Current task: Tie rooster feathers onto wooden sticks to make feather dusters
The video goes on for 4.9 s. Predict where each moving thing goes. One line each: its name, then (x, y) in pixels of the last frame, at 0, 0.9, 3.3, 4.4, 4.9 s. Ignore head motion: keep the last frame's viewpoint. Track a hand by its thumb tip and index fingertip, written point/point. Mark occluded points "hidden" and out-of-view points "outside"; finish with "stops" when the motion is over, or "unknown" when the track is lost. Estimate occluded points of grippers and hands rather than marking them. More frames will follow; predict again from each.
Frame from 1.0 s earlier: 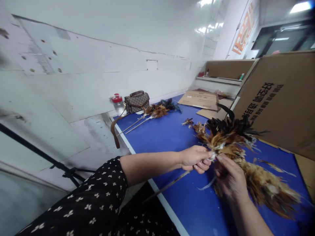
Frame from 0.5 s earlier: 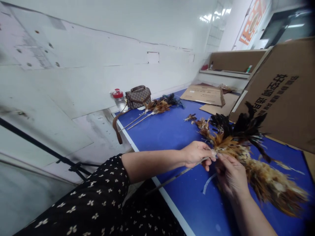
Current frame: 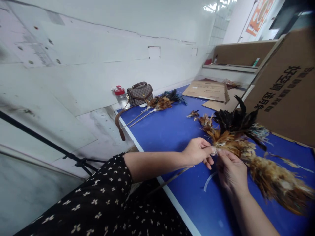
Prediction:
brown and black feather duster on a wooden stick: (226, 142) (221, 143) (212, 142) (216, 144) (216, 148)
left hand: (221, 149)/(212, 149) (214, 156)/(207, 150) (209, 150)/(200, 149) (207, 157)/(201, 152) (211, 162)/(202, 156)
right hand: (217, 149)/(217, 153) (211, 151)/(213, 155) (208, 148)/(206, 158) (211, 151)/(220, 167) unknown

